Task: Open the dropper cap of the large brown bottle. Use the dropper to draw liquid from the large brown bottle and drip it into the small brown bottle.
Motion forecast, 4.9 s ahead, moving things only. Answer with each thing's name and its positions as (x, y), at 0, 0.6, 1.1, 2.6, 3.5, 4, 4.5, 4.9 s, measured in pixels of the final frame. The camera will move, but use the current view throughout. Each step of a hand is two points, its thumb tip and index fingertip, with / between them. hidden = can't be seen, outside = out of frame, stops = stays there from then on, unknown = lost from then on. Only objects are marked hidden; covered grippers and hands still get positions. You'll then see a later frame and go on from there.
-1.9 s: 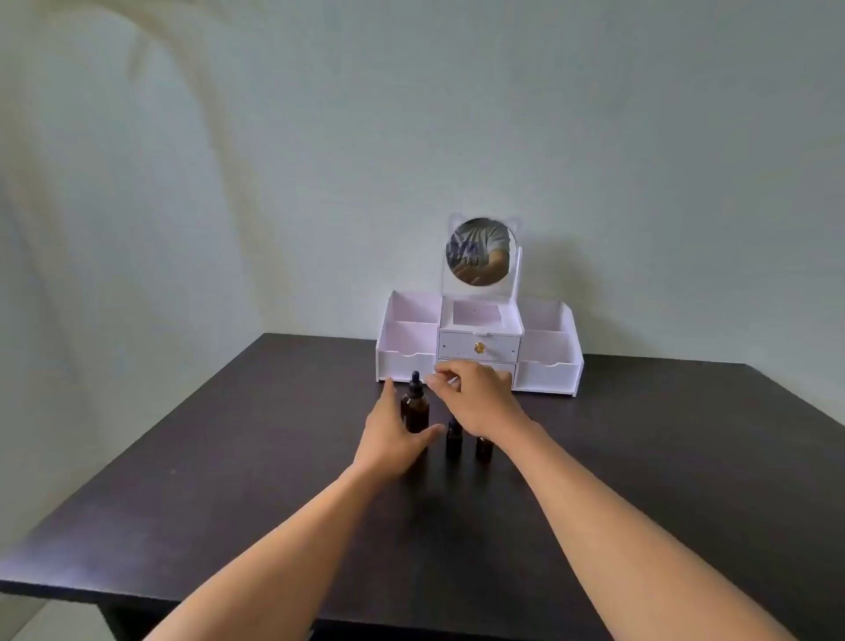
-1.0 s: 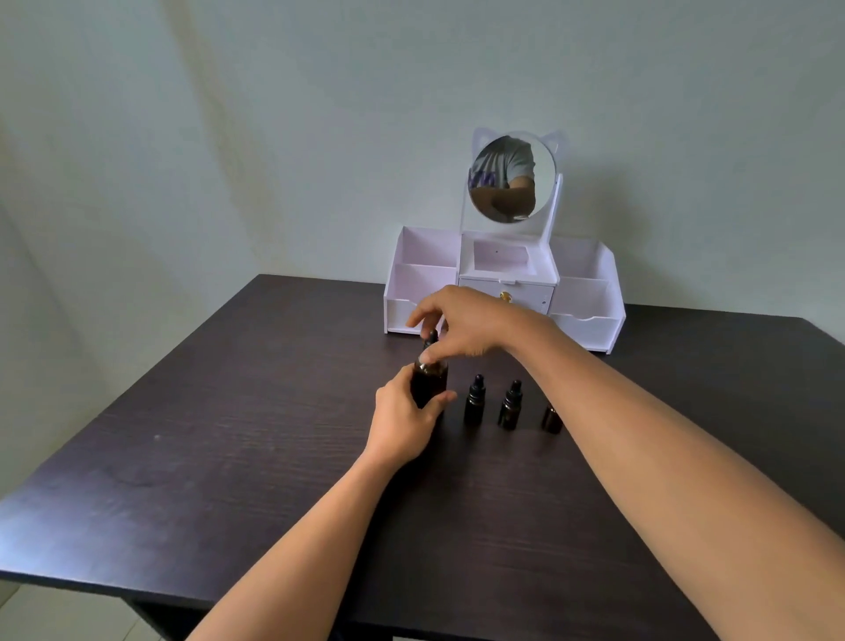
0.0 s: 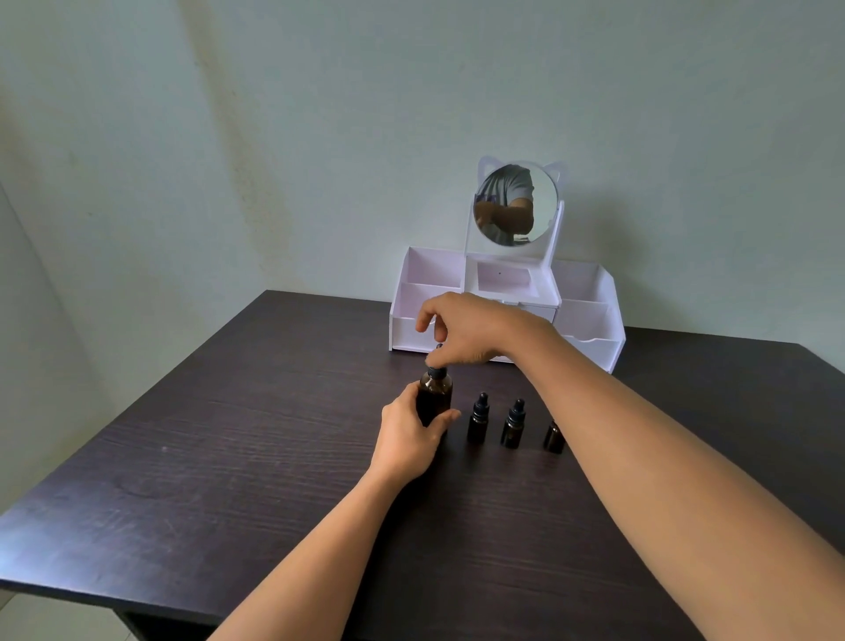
small brown bottle: (477, 430) (477, 430) (451, 440) (432, 446) stops
small black bottle cap: (482, 404) (482, 404) (456, 410) (436, 429) (464, 398) (459, 417) stops
left hand: (456, 406)/(434, 380) (457, 406)/(434, 383) (472, 459)/(410, 402) (452, 446)/(437, 435) (455, 447)/(433, 425) stops
right hand: (426, 360)/(419, 331) (465, 384)/(466, 366) (440, 423)/(459, 414) (438, 418)/(422, 403) (479, 394)/(470, 390) (447, 336)/(450, 345) (434, 351)/(439, 351) (439, 347)/(439, 350)

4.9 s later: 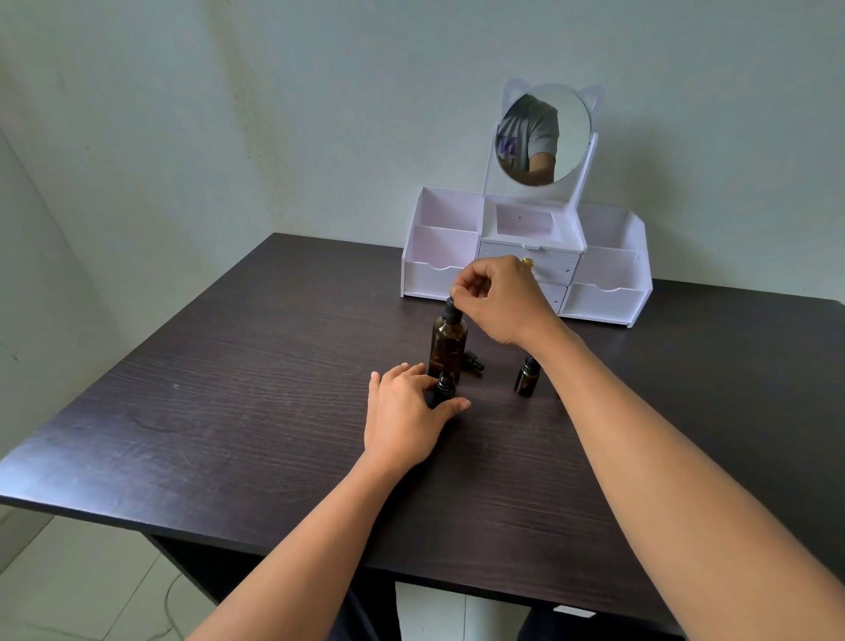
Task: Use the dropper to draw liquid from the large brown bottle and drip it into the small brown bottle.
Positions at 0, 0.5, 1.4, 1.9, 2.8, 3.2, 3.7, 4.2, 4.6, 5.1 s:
large black dropper cap with glass pipette: (452, 312) (452, 311) (452, 312) (452, 312) (453, 314) (462, 282) (522, 215) (483, 295) (475, 305) (465, 314)
right hand: (454, 290)/(454, 294) (453, 290)/(454, 291) (447, 289)/(456, 288) (447, 288)/(454, 287) (442, 294)/(454, 292) (464, 261)/(463, 267) (531, 186)/(525, 189) (488, 269)/(487, 265) (479, 279)/(479, 278) (468, 290)/(468, 287)

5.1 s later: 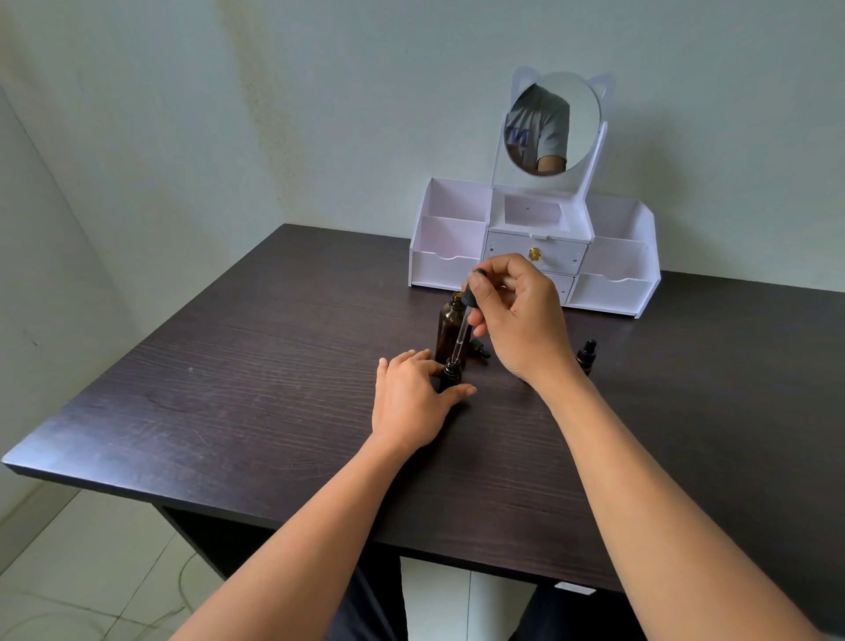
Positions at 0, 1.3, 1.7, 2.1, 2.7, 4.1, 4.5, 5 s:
large black dropper cap with glass pipette: (471, 296) (477, 290) (492, 225) (463, 273) (459, 295) stops
right hand: (475, 276)/(474, 274) (471, 276)/(485, 254) (487, 215)/(502, 205) (464, 257)/(461, 250) (454, 278)/(458, 280) stops

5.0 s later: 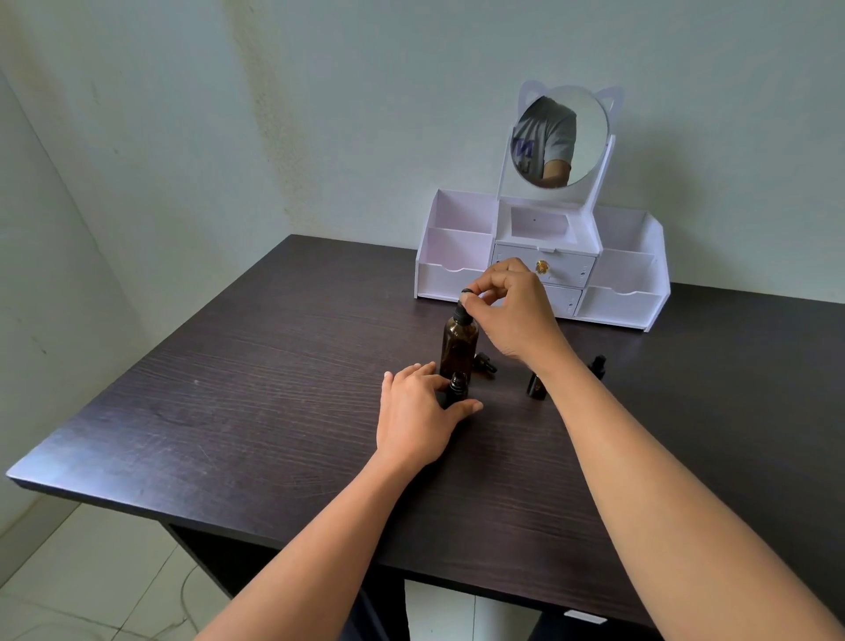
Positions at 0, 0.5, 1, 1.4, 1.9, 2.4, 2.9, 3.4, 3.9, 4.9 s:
large black dropper cap with glass pipette: (463, 313) (489, 255) (527, 239) (507, 294) (499, 310) (498, 312) (491, 321) (482, 323) (483, 323) (495, 242)
right hand: (460, 295)/(465, 296) (495, 238)/(497, 235) (540, 219)/(543, 218) (516, 279)/(518, 276) (505, 294)/(509, 292) (504, 295)/(508, 293) (494, 302)/(496, 304) (478, 310)/(488, 305) (479, 310)/(489, 304) (491, 235)/(507, 222)

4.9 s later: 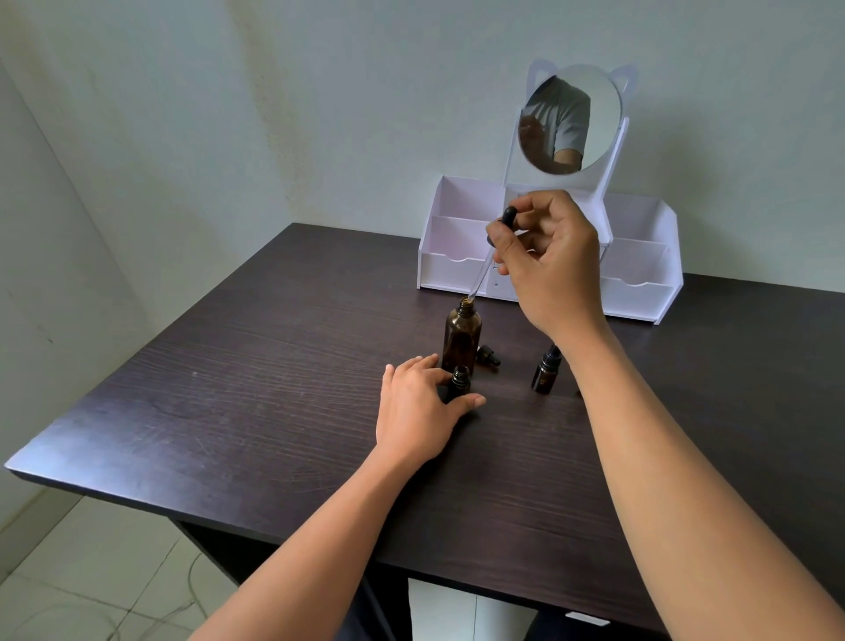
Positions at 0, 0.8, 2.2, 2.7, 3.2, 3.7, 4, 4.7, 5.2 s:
large black dropper cap with glass pipette: (499, 233) (466, 297) (466, 302) (465, 303) (466, 302) (465, 302) (465, 304) (472, 272) (534, 214)
right hand: (494, 225)/(512, 211) (464, 277)/(464, 276) (465, 280)/(466, 281) (462, 283)/(468, 281) (466, 287)/(467, 290) (466, 288)/(468, 290) (465, 287)/(467, 290) (476, 254)/(478, 258) (551, 194)/(554, 195)

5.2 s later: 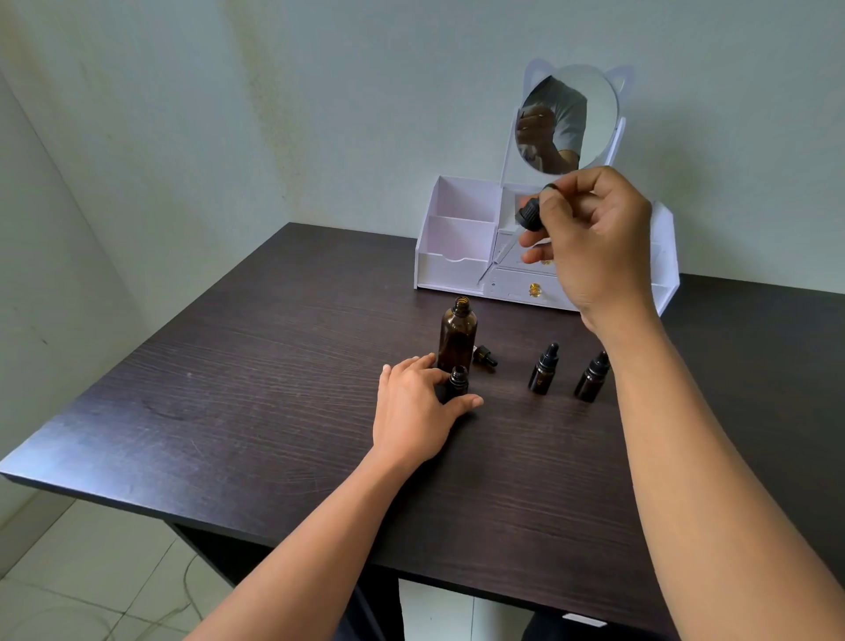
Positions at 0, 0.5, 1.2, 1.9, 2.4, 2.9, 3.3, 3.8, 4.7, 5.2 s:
large black dropper cap with glass pipette: (532, 214) (514, 277) (488, 299) (480, 309) (473, 312) (474, 312) (474, 309) (481, 294) (486, 233) (468, 281)
right hand: (549, 193)/(552, 195) (522, 262)/(518, 257) (491, 284)/(489, 280) (485, 292)/(483, 295) (470, 300)/(478, 291) (471, 301)/(479, 291) (471, 301)/(478, 289) (479, 285)/(489, 265) (485, 227)/(496, 207) (470, 264)/(471, 255)

